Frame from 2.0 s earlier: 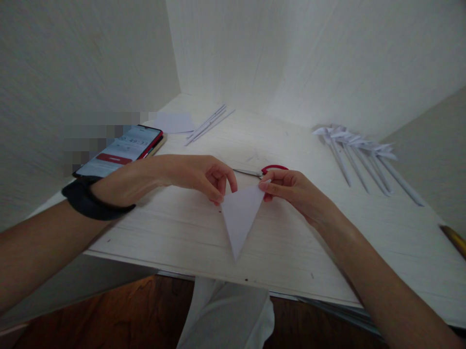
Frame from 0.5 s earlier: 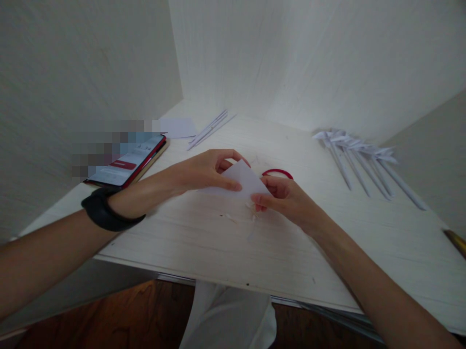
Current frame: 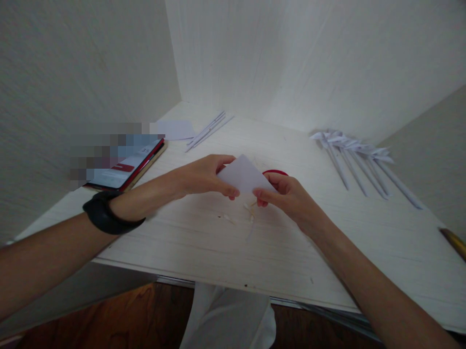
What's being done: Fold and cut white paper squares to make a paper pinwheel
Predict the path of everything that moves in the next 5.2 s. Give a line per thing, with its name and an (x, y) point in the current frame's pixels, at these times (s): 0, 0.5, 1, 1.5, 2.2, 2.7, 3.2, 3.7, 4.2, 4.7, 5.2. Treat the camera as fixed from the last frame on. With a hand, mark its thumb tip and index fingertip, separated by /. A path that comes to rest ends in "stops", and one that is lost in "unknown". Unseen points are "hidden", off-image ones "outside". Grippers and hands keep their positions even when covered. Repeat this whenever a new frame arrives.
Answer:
folded white paper triangle: (243, 178) (248, 176) (256, 164) (257, 171) (254, 175) (254, 175) (254, 176) (254, 174) (253, 171) (253, 169) (250, 167)
left hand: (239, 195)/(246, 182) (250, 192)/(251, 177) (263, 182)/(261, 169) (262, 160)/(253, 166) (258, 158)/(243, 170) (258, 161)/(246, 170) (255, 156)/(245, 166) (264, 168)/(253, 168) (266, 183)/(261, 175) (264, 180)/(259, 177) (255, 180)/(256, 170)
right hand: (252, 192)/(256, 194) (256, 188)/(259, 190) (267, 174)/(269, 175) (263, 176)/(275, 181) (262, 178)/(270, 183) (258, 178)/(266, 195) (257, 178)/(265, 197) (259, 176)/(268, 195) (260, 176)/(262, 189) (257, 180)/(258, 189) (268, 174)/(270, 180)

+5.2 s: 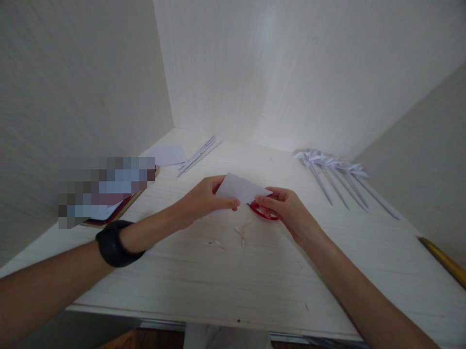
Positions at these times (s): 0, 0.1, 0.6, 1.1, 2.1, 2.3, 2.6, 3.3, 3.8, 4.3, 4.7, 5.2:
folded white paper triangle: (238, 191) (237, 190) (239, 193) (239, 193) (272, 166) (255, 174) (245, 179) (232, 180) (219, 180) (215, 178) (213, 175) (201, 162)
red-handled scissors: (256, 206) (256, 206) (256, 206) (256, 206) (256, 206) (256, 206) (256, 206) (256, 206) (256, 206) (256, 206) (254, 203) (260, 192)
left hand: (243, 203)/(244, 193) (242, 202)/(242, 193) (245, 205)/(244, 197) (246, 209)/(245, 194) (229, 182)/(225, 174) (235, 190)/(236, 181) (245, 196)/(245, 196) (243, 193)/(239, 192) (245, 201)/(238, 202) (243, 201)/(239, 200) (243, 196)/(238, 198) (236, 188)/(233, 186)
right hand: (255, 197)/(257, 202) (258, 194)/(261, 200) (249, 199)/(251, 206) (247, 198)/(250, 202) (280, 176)/(285, 185) (268, 182)/(268, 187) (251, 198)/(249, 200) (244, 203)/(248, 209) (243, 203)/(246, 211) (250, 199)/(251, 204) (263, 208)/(259, 202) (256, 207)/(257, 198)

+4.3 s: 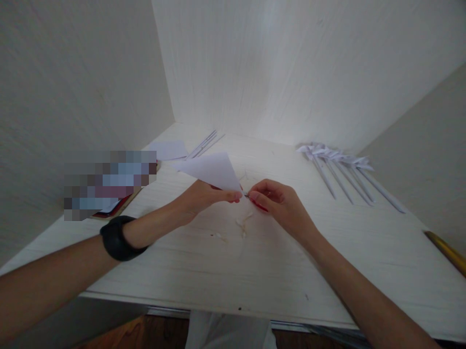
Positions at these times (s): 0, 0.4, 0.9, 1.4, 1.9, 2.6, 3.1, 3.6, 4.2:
folded white paper triangle: (216, 172) (213, 169) (201, 156) (193, 151) (201, 155) (200, 156) stops
red-handled scissors: (254, 198) (255, 197) (260, 185) (266, 187) (250, 198) stops
left hand: (244, 195)/(240, 194) (244, 189)/(238, 192) (236, 182)/(233, 179) (236, 177)/(229, 173) (239, 180)/(235, 176) (241, 182)/(237, 176) (242, 183)/(238, 178) (241, 184)/(239, 177) (241, 184)/(236, 182)
right hand: (251, 193)/(252, 197) (264, 202)/(260, 196) (257, 200)/(258, 192) (276, 191)/(255, 204) (258, 207)/(253, 223) (252, 204)/(252, 222) (249, 205)/(253, 224) (249, 206)/(254, 226) (248, 203)/(252, 228)

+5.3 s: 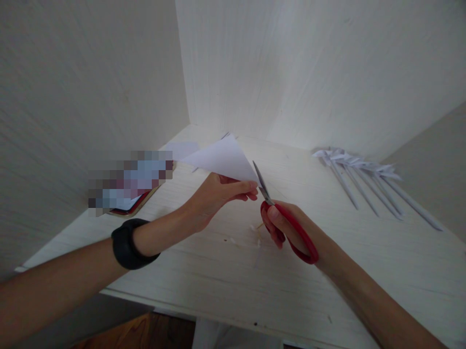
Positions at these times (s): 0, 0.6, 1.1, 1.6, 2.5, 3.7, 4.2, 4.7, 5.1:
folded white paper triangle: (225, 160) (224, 161) (224, 161) (226, 163) (257, 202) (255, 219) (250, 244) (245, 253) (241, 190)
red-handled scissors: (272, 206) (272, 205) (271, 206) (272, 204) (302, 186) (293, 193) (292, 193) (288, 197) (303, 183)
left hand: (260, 183)/(257, 189) (262, 185)/(257, 190) (262, 185)/(257, 189) (262, 187)/(258, 192) (271, 208)/(272, 202) (271, 198)/(269, 202) (272, 214)/(268, 221) (270, 218)/(266, 225) (265, 212)/(271, 204)
right hand: (268, 207)/(269, 230) (265, 205)/(270, 231) (263, 208)/(270, 231) (259, 205)/(273, 232) (276, 197)/(283, 202) (269, 209)/(278, 212) (271, 205)/(279, 212) (267, 211)/(277, 217) (282, 188)/(284, 201)

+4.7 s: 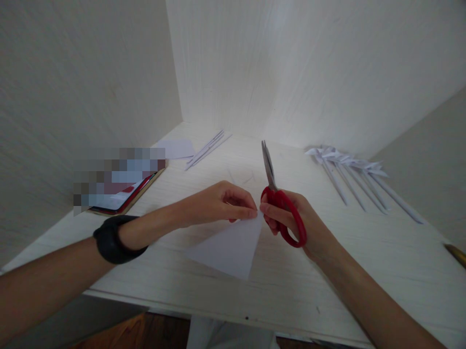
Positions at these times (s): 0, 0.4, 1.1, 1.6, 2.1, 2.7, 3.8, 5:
folded white paper triangle: (233, 249) (230, 188) (247, 164) (263, 184) (265, 201) (246, 199) (235, 180) (233, 180)
red-handled scissors: (275, 194) (290, 181) (290, 181) (322, 166) (297, 177) (289, 187) (292, 188) (269, 202)
left hand: (258, 215)/(254, 222) (253, 209)/(259, 202) (251, 191)/(249, 196) (243, 200)/(241, 199) (246, 200)/(243, 198) (261, 203)/(262, 196) (250, 188)/(251, 182) (256, 187)/(253, 189)
right hand: (255, 209)/(265, 213) (270, 186)/(272, 199) (271, 186)/(271, 203) (306, 165)/(300, 178) (271, 192)/(283, 189) (260, 199)/(271, 199) (287, 188)/(283, 212) (272, 210)/(255, 222)

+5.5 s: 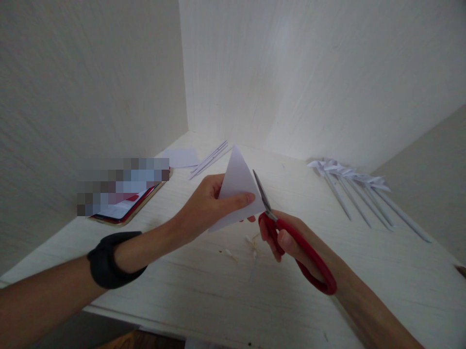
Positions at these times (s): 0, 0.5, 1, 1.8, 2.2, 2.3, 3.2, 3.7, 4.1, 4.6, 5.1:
folded white paper triangle: (236, 193) (235, 192) (235, 194) (235, 196) (236, 198) (236, 198) (235, 199) (236, 202) (240, 205) stops
left hand: (258, 201)/(256, 200) (258, 195)/(255, 199) (258, 193)/(256, 199) (257, 189)/(256, 192) (253, 188)/(254, 186) (252, 190)/(255, 186) (251, 188)/(254, 184) (252, 185)/(253, 184) (255, 190)/(257, 189) stops
right hand: (277, 234)/(270, 244) (274, 233)/(259, 238) (271, 228)/(262, 242) (267, 226)/(270, 243) (269, 224)/(272, 245) (269, 225)/(273, 246) (257, 228)/(272, 247) (262, 226)/(273, 245) (266, 223)/(274, 247) (260, 225)/(276, 248) (257, 223)/(273, 247)

